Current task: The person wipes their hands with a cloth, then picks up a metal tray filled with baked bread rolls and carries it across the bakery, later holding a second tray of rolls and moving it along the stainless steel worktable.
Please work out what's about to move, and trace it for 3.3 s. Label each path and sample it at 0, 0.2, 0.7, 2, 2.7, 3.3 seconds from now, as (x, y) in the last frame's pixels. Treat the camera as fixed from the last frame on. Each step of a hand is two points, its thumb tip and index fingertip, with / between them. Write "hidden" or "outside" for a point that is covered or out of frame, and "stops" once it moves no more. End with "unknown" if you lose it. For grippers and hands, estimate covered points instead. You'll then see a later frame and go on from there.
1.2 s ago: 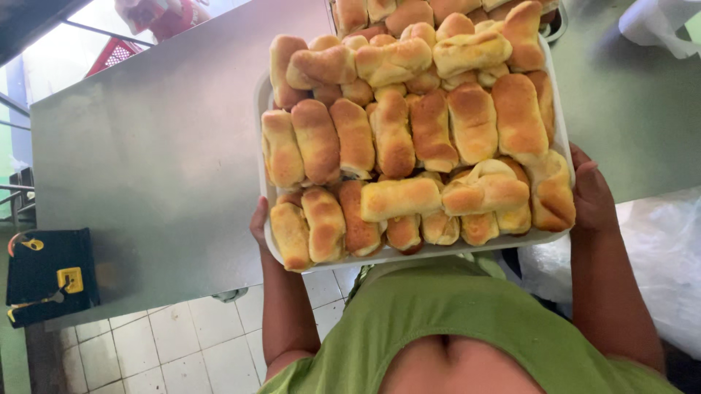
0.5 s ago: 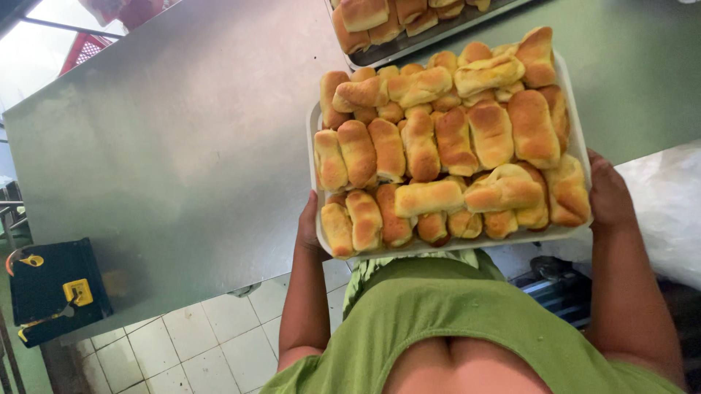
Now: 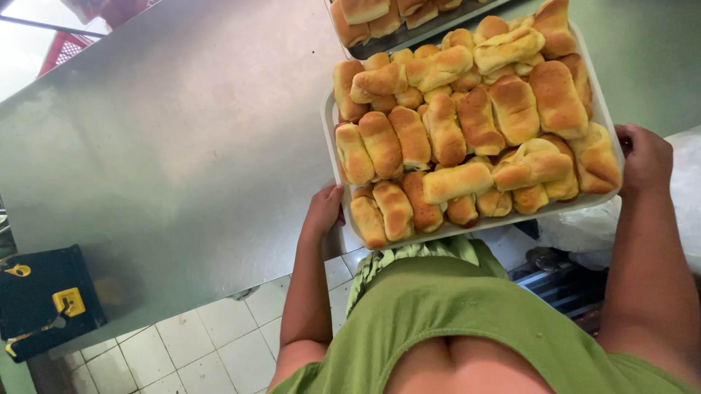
white tray of baked bread rolls: (470, 131) (471, 130) (481, 121) (484, 125) (468, 132) (478, 113)
left hand: (339, 185)/(347, 197) (343, 184)/(352, 195) (333, 187)/(340, 194) (315, 78)/(313, 37) (274, 232)/(275, 215) (275, 259)/(272, 254)
right hand: (630, 131)/(609, 132) (624, 128)/(611, 132) (623, 118)/(619, 113) (627, 112)/(617, 111) (628, 124)/(619, 121) (629, 104)/(621, 114)

